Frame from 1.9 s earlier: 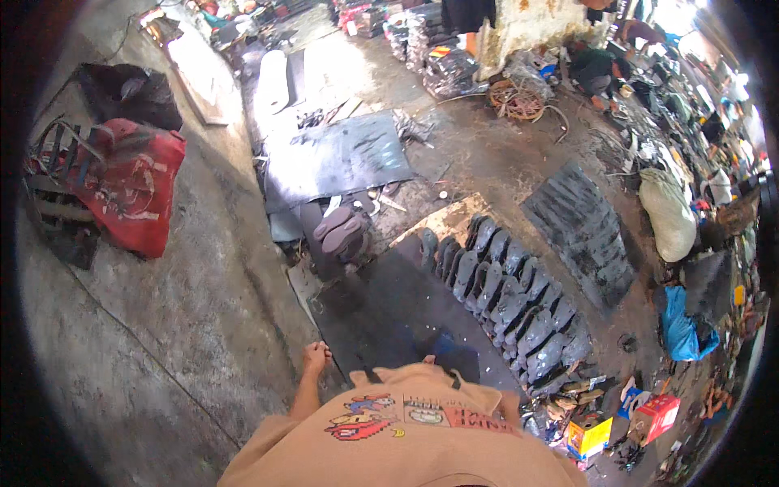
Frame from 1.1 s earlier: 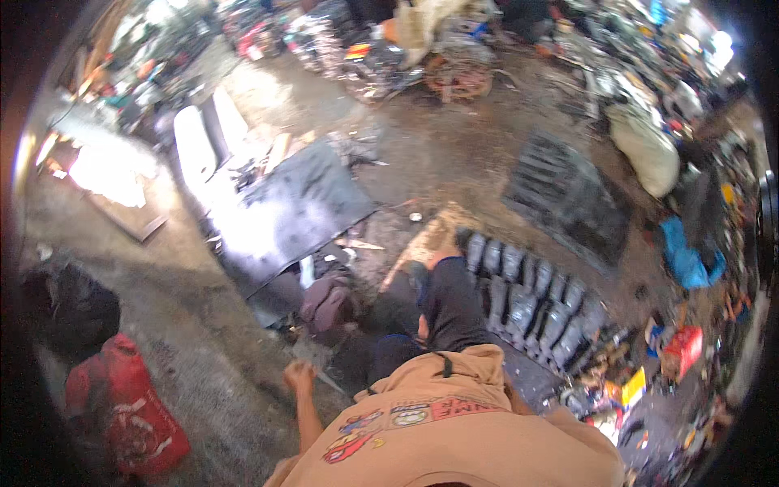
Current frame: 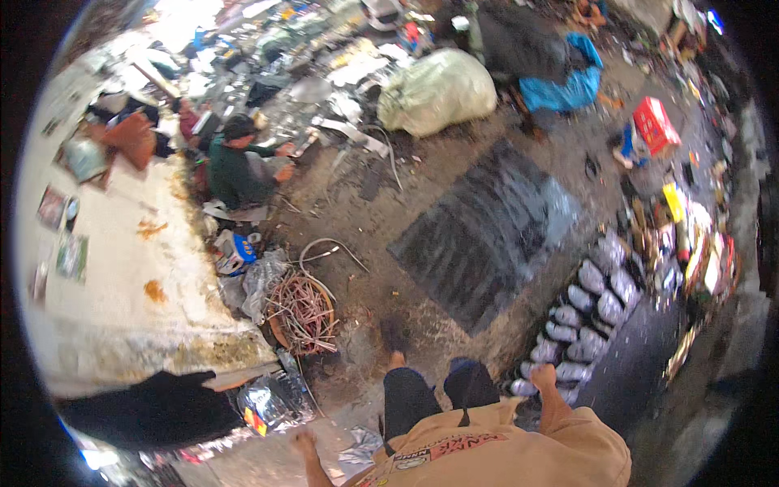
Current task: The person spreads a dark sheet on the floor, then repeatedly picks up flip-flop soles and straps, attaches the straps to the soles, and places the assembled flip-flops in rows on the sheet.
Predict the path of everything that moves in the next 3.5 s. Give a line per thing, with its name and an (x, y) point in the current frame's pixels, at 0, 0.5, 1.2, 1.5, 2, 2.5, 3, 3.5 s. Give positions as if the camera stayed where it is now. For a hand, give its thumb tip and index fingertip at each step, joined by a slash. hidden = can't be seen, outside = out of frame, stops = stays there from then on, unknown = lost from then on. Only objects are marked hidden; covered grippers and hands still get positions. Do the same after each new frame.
dark rubber sheet with black streaks: (484, 234) (484, 234) (465, 256) (472, 241) (495, 217) (509, 185) outside (417, 47)
left hand: (307, 422)/(309, 425) (345, 273)/(346, 278) (384, 252)/(380, 257) (386, 249)/(384, 253) (415, 210)/(408, 207) (424, 85)/(418, 91) outside (343, 54)/(346, 55)
right hand: (533, 373)/(535, 376) (474, 380)/(472, 383) (476, 355)/(475, 357) (474, 344)/(474, 349) (522, 313)/(521, 321) (599, 122)/(608, 131) outside (489, 12)/(492, 16)

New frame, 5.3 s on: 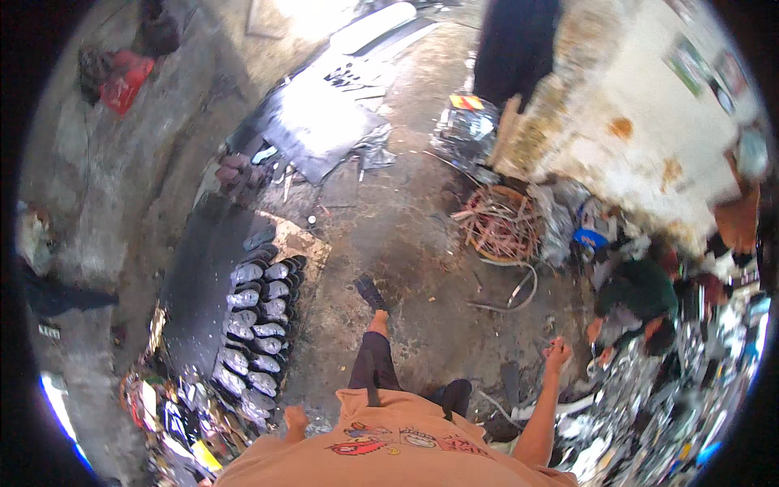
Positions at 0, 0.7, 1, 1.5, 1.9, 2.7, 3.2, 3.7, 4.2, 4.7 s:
dark gray rubber sheet: (319, 122) (319, 122) (319, 122) (319, 122) (319, 122) (326, 147) (322, 141) (312, 109) (264, 65) (259, 95)
left hand: (301, 401)/(302, 410) (248, 255)/(245, 257) (308, 257)/(306, 262) (339, 206)/(341, 211) (344, 214)/(347, 219) (328, 198)/(332, 211) (314, 175)/(319, 181) (289, 128)/(290, 134) (211, 59)/(212, 65) (157, 139)/(159, 145)
right hand: (554, 340)/(546, 344) (462, 228)/(466, 235) (409, 142)/(422, 135) (337, 122)/(340, 112) (343, 117)/(343, 110) (398, 131)/(403, 131) (396, 125)/(400, 125) (369, 78)/(370, 79) (278, 93)/(276, 96) (270, 97)/(267, 97)

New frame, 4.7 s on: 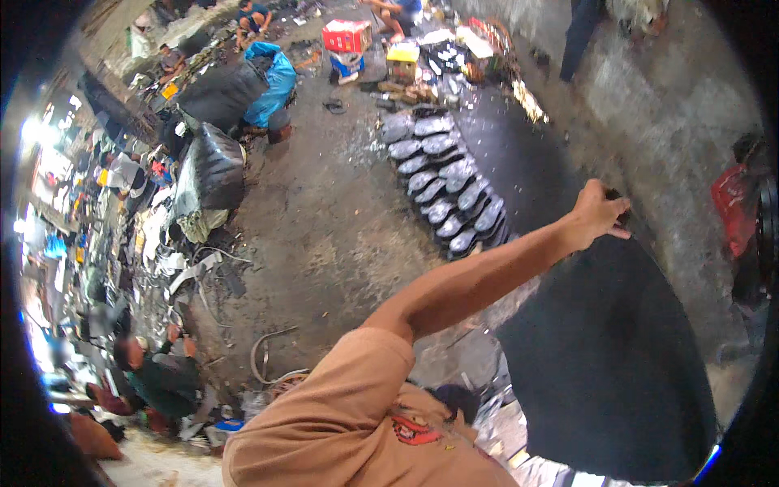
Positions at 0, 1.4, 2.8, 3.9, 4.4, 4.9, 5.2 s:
dark gray rubber sheet: (609, 365) (388, 276) (349, 203) stops
left hand: (627, 202)/(625, 203) (496, 181)/(498, 188) (377, 114)/(382, 120) (376, 144)/(381, 158) stops
right hand: (593, 374)/(598, 372) (219, 298)/(217, 310) (280, 136)/(279, 137) (317, 195)/(312, 202) (312, 203)/(304, 211) (307, 197)/(303, 205) (305, 186)/(297, 193)

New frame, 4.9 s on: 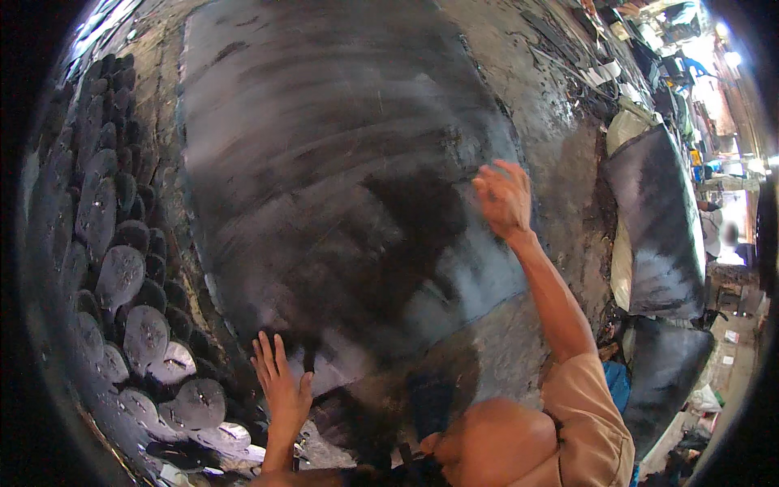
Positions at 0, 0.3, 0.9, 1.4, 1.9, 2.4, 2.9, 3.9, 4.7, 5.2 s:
dark gray rubber sheet: (347, 177) (347, 177) (347, 177) (347, 177) (347, 177) (347, 177) (347, 177) (347, 177) (347, 177) (328, 202)
left hand: (305, 378)/(274, 337) (307, 373)/(275, 335) (318, 385)/(297, 363) (313, 381)/(290, 363) (237, 154)/(192, 135) unknown
right hand: (474, 190)/(478, 162) (488, 224)/(503, 199) (469, 272)/(486, 249) (502, 261)/(513, 242) (401, 95)/(400, 75) (300, 20)/(307, 4) (235, 24)/(249, 14) (357, 84)/(366, 58) (507, 245)/(528, 228) (533, 252)/(544, 251)

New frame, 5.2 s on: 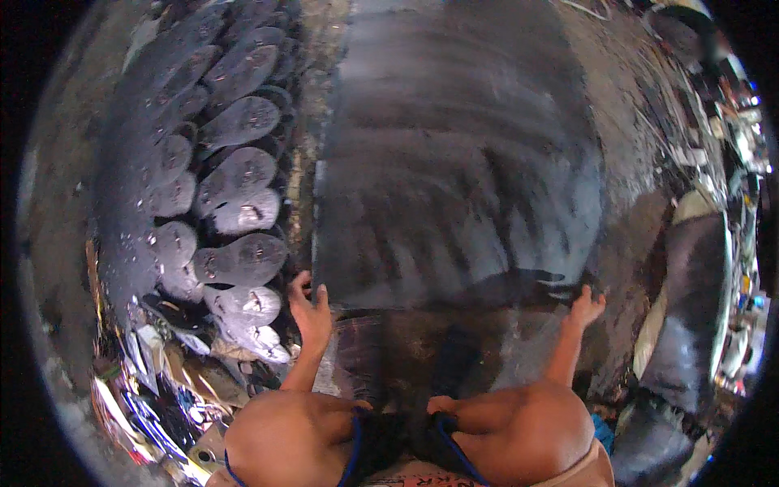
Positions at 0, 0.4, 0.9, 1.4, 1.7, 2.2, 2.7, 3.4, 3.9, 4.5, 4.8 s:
black flip-flop with shiny strap: (236, 178) (236, 178) (236, 178) (250, 153) (393, 230) (392, 277) (393, 279) (415, 278) (379, 283) stops
black flip-flop with shiny strap: (240, 259) (240, 259) (240, 259) (240, 259) (240, 259) (240, 259) (240, 259) (240, 259) (236, 255) (384, 220) (400, 234)
left hand: (325, 293)/(313, 274) (348, 323)/(345, 300) (292, 164)/(280, 127) (228, 183)/(205, 160) (319, 236)/(312, 212) (342, 279)/(331, 270) (341, 282)/(332, 271) (382, 298)/(382, 258) (284, 264)/(277, 230) (341, 207)/(325, 164) (345, 236)/(331, 221)
right hand: (586, 286)/(595, 291) (570, 278)/(594, 277) (575, 238)/(576, 234) (506, 241)/(528, 212) (468, 239)/(466, 214) (431, 287)/(437, 266) (429, 289)/(441, 264) (444, 282)/(476, 252) (515, 230)/(533, 206) (437, 210)/(434, 166) (454, 239)/(454, 221)

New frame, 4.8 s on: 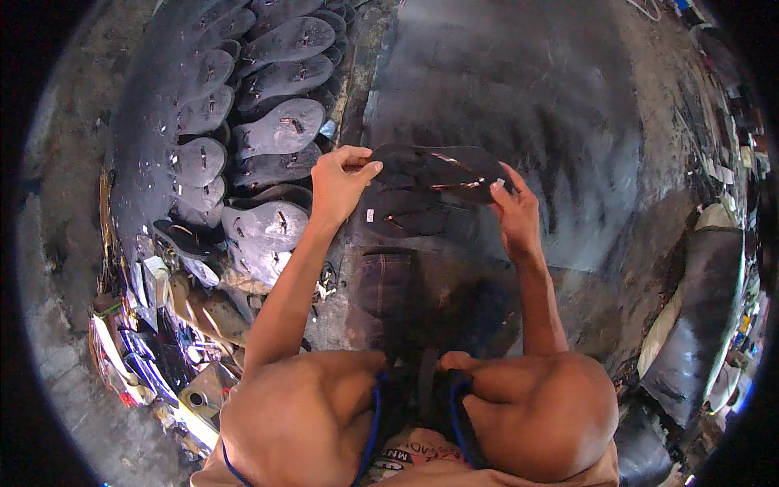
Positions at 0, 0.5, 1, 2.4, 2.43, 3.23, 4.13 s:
black flip-flop with shiny strap: (438, 172) (432, 179) (435, 182) (425, 181) stops
black flip-flop with shiny strap: (286, 80) (286, 80) (286, 80) (276, 35) (296, 28) (439, 141) (433, 136)
left hand: (381, 166)/(367, 152) (382, 170)/(364, 159) (409, 193)/(418, 158) (234, 19)/(228, 0) (255, 16)/outside (384, 137)/(375, 128) (291, 140)/(275, 112)
right hand: (493, 184)/(493, 168) (478, 192)/(482, 173) (471, 199)/(481, 162) (538, 161)/(544, 144) (538, 149)/(541, 132) (475, 151)/(485, 134) (528, 160)/(549, 144)

